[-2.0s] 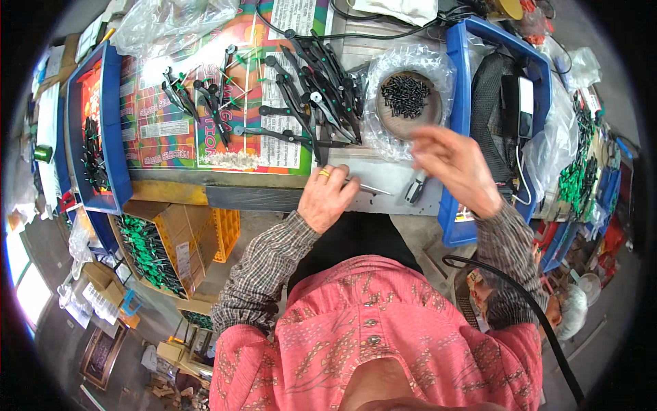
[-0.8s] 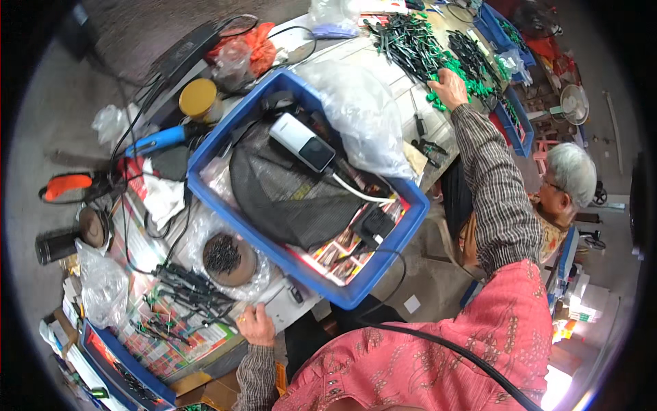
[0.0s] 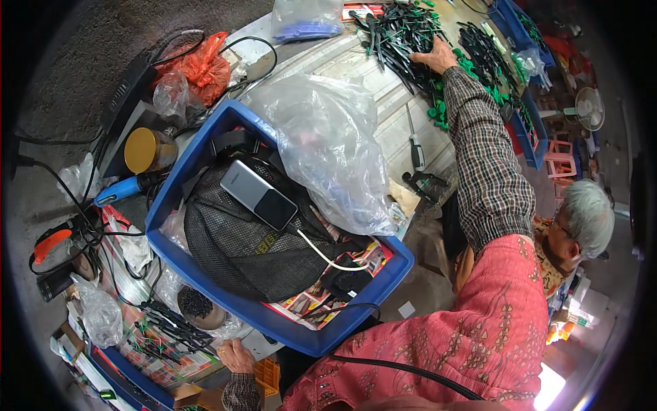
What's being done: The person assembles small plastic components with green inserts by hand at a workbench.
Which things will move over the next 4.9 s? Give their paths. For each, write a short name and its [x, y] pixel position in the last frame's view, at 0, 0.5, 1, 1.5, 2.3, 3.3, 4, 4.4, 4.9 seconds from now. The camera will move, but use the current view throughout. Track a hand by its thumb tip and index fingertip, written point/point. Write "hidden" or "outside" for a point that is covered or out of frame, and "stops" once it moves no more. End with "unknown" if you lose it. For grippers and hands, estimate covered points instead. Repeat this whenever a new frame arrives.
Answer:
bunch of black compass parts with green wheels: [417, 41] [417, 41] [413, 39] [413, 41] [421, 37] [98, 276] [156, 337] [158, 349] [158, 349]
left hand: [236, 346]/[236, 338] [237, 348]/[235, 340] [238, 348]/[234, 340] [239, 348]/[234, 339] [239, 347]/[235, 338] [252, 344]/[242, 333] [229, 382]/[221, 378] [217, 380]/[209, 376] [267, 371]/[263, 367]
right hand: [410, 57]/[435, 39] [407, 57]/[424, 38] [412, 57]/[420, 40] [411, 60]/[421, 43] [417, 49]/[426, 40] [131, 297]/[120, 276] [160, 350]/[151, 331] [159, 357]/[144, 343] [219, 358]/[217, 338]

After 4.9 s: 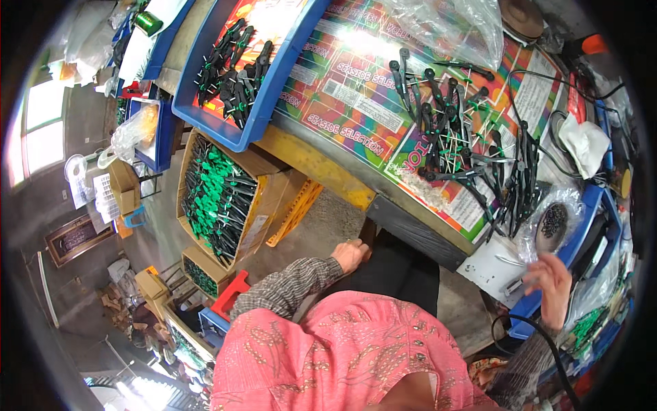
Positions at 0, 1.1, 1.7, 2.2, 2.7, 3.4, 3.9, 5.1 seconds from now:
black compass leg with threaded rod and green wheel: hidden hidden hidden hidden hidden [447, 150] [430, 237] [398, 272]
left hand: [364, 258]/[366, 250] [420, 292]/[420, 287] [379, 204]/[380, 196] [368, 218]/[370, 213] [424, 186]/[428, 180] [443, 166]/[441, 159] [417, 234]/[422, 236] [396, 275]/[401, 267]
right hand: [539, 273]/[538, 254] [449, 316]/[444, 313] [443, 276]/[446, 265] [426, 285]/[429, 278] [432, 285]/[437, 278] [440, 273]/[444, 266] [441, 260]/[451, 261] [404, 284]/[412, 274]

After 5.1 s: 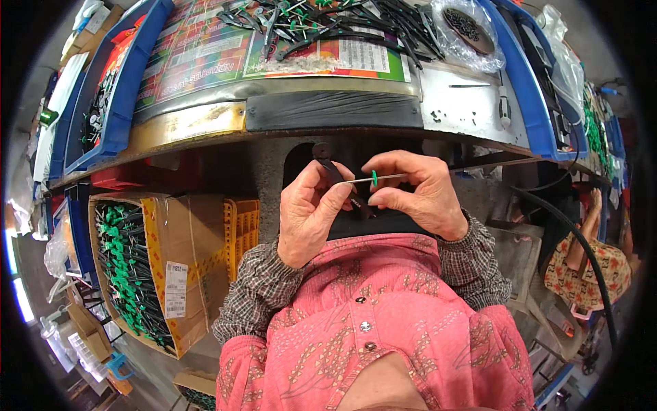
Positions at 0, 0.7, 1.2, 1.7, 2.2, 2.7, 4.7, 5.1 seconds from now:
black compass leg with threaded rod and green wheel: [347, 182] [368, 199] [375, 211] [377, 214] [377, 212] [376, 212] [373, 214] [377, 219]
left hand: [346, 184]/[346, 174] [361, 213]/[355, 199] [366, 219]/[361, 208] stops
right hand: [371, 197]/[369, 172] [378, 213]/[374, 199] [379, 222]/[375, 207] [380, 222]/[376, 209] [380, 218]/[377, 207] [379, 217]/[376, 208] [378, 227]/[374, 204] [376, 226]/[375, 205]

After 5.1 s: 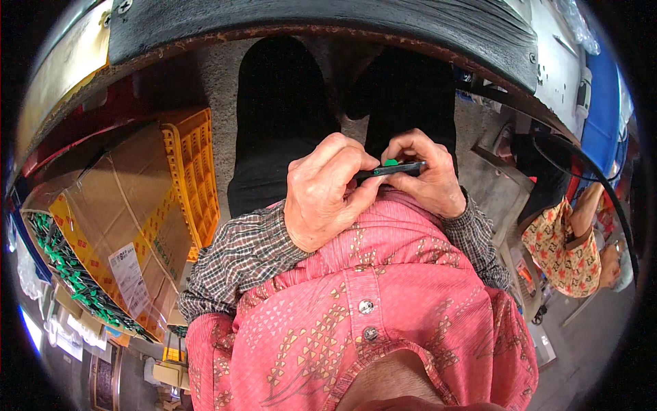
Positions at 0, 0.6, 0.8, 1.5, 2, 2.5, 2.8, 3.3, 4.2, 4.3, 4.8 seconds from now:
black compass leg with threaded rod and green wheel: [387, 170] [388, 169] [388, 169] [387, 168] [388, 167] [388, 167] [389, 168] [386, 182] [391, 189] [398, 187] [376, 172]
right hand: [383, 178]/[386, 150] [389, 176]/[384, 159] [387, 178]/[384, 157] [391, 172]/[386, 152] [401, 164]/[396, 156] [403, 165]/[396, 157] [402, 166]/[397, 160] [400, 177]/[399, 171] [416, 188]/[423, 176] [425, 190]/[432, 177] [565, 52]/[567, 48]

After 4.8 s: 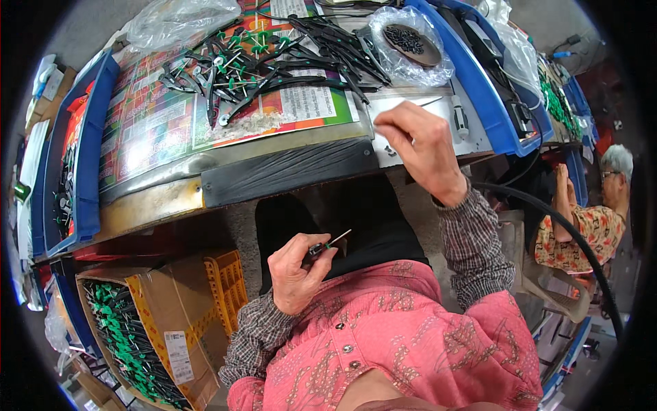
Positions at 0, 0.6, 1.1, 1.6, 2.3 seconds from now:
black compass leg with threaded rod and green wheel: [320, 250] [311, 249] [310, 249] [303, 261] [325, 277]
slim black compass leg with green dot: [355, 87] [350, 83] [340, 81] [375, 146] [383, 235]
left hand: [331, 248]/[326, 237] [320, 248]/[315, 238] [320, 251]/[313, 240] [314, 262]/[308, 251] [340, 281]/[332, 266]
right hand: [382, 129]/[384, 124] [352, 72]/[341, 67] [358, 69]/[347, 63] [374, 162]/[363, 149] [384, 247]/[373, 240]

